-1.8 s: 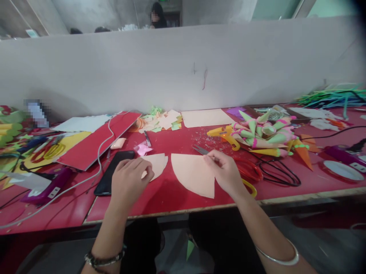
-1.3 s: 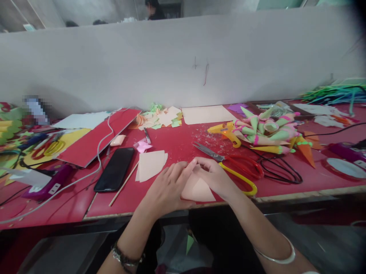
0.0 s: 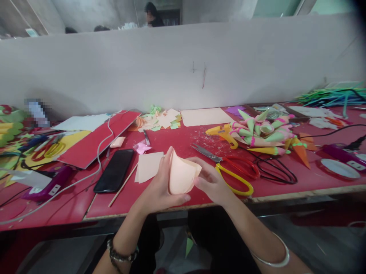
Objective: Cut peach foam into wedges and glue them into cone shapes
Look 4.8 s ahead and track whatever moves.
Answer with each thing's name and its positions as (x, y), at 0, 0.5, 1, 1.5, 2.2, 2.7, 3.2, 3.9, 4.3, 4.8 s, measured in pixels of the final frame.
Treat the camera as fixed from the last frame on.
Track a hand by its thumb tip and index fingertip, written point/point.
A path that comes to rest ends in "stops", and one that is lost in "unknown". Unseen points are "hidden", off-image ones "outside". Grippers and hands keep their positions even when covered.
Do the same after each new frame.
peach foam wedge: (181, 175) (170, 170) (168, 183) (165, 194) (175, 168) (151, 160) (127, 139) (167, 181) (167, 181) (171, 181)
peach foam wedge: hidden (191, 169) (190, 180) (187, 181) (202, 158) (205, 155) (180, 175) (179, 170) stops
scissors with yellow and red handles: (228, 166) (228, 166) (228, 166) (228, 166) (228, 166) (228, 166) (226, 167) (224, 167) (217, 163) (177, 123)
right hand: (193, 179)/(183, 165) (192, 162)/(189, 164) (189, 169)/(186, 178) (192, 164)/(191, 173) (210, 151)/(203, 154) (222, 146)/(218, 148) (200, 175)/(187, 175) (233, 175)/(235, 164) (225, 173)/(223, 158) (179, 126)/(182, 122)

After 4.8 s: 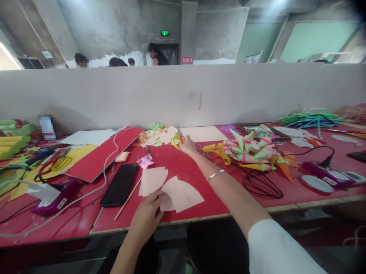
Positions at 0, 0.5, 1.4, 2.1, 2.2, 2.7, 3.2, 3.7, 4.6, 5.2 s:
peach foam wedge: (173, 194) (175, 192) (181, 187) (202, 194) (201, 191) stops
left hand: (160, 208)/(171, 197) (161, 208)/(171, 198) (164, 192)/(171, 178) (197, 210)/(203, 205) (197, 209)/(203, 204) (201, 202)/(202, 202) (200, 200)/(196, 205) (199, 198)/(193, 208) stops
right hand: (180, 143)/(183, 139) (174, 145)/(177, 142) (195, 192)/(188, 182) (218, 204)/(213, 201) (217, 203)/(214, 201) (218, 200)/(219, 203) (218, 197)/(219, 199) (218, 197)/(217, 199) (220, 198)/(217, 198) (219, 197)/(221, 201)

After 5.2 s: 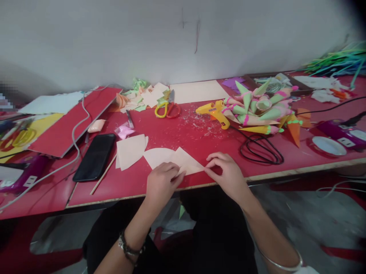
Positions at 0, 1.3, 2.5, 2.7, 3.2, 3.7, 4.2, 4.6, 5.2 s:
left hand: (183, 172)/(177, 179) (184, 169)/(173, 179) (181, 168)/(174, 178) (179, 169)/(174, 177) (177, 168)/(172, 176) (185, 176)/(199, 170) (162, 185)/(176, 178) (162, 188)/(175, 181) (161, 185)/(175, 179)
right hand: (205, 167)/(207, 171) (200, 165)/(202, 169) (202, 166)/(204, 170) (202, 166)/(204, 170) (202, 166)/(204, 170) (202, 166)/(203, 169) (203, 167)/(204, 169) (195, 170)/(202, 166) (207, 177)/(198, 165)

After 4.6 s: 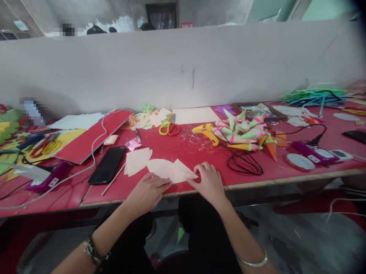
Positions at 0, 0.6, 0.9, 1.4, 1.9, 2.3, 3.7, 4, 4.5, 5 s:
peach foam wedge: (181, 172) (181, 172) (187, 168) (188, 176) (187, 176) stops
left hand: (162, 191)/(173, 186) (162, 188)/(174, 184) (177, 189)/(185, 179) (184, 195)/(186, 178) (186, 191)/(185, 185) (182, 183)/(179, 187) (171, 183)/(176, 182) (172, 193)/(178, 187) (169, 191)/(173, 191) (171, 201)/(182, 185)
right hand: (190, 178)/(196, 175) (200, 183)/(192, 173) (190, 194)/(185, 181) (191, 193)/(187, 182) (191, 185)/(186, 186) (188, 180)/(189, 184) (187, 174)/(191, 178) (186, 174)/(190, 177) (186, 174)/(190, 177) (187, 174)/(188, 173)

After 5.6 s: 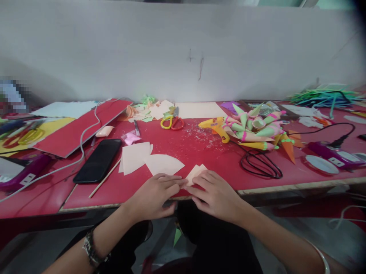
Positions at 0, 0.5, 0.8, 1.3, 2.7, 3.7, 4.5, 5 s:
peach foam wedge: (194, 174) (196, 176) (196, 177) (195, 176) (195, 176) (192, 166) (191, 168) (193, 166)
left hand: (173, 203)/(188, 190) (173, 201)/(188, 188) (171, 200)/(179, 197) (162, 203)/(173, 194) (121, 153)/(117, 137) (190, 167)/(192, 167) (185, 167)/(187, 164) (185, 169)/(194, 163)
right hand: (194, 195)/(186, 189) (215, 190)/(206, 182) (219, 189)/(209, 182) (223, 188)/(212, 182) (211, 180)/(205, 162) (206, 168)/(199, 170) (205, 174)/(194, 169) (225, 143)/(223, 139)

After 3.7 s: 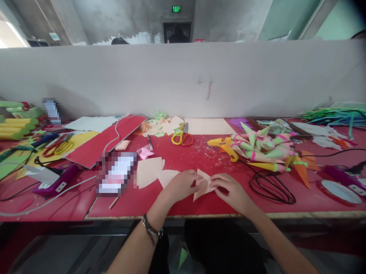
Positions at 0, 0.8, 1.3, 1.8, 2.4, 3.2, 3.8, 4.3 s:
peach foam wedge: (203, 184) (202, 186) (203, 183) (196, 176) stops
yellow hot glue gun: (224, 145) (224, 145) (224, 145) (222, 143) (216, 152) (210, 170) (211, 169) (214, 166)
left hand: (200, 185)/(202, 184) (195, 184)/(197, 181) (196, 186)/(204, 180) (189, 179)/(189, 167) (188, 176)/(189, 166) (188, 176)/(188, 169) (189, 176)/(188, 170) (188, 176)/(188, 167)
right hand: (216, 186)/(210, 188) (215, 193)/(205, 186) (235, 163)/(233, 159) (224, 148)/(226, 146) (217, 165)/(223, 156) (217, 177)/(220, 173) (222, 174)/(222, 173) (223, 172)/(224, 169)

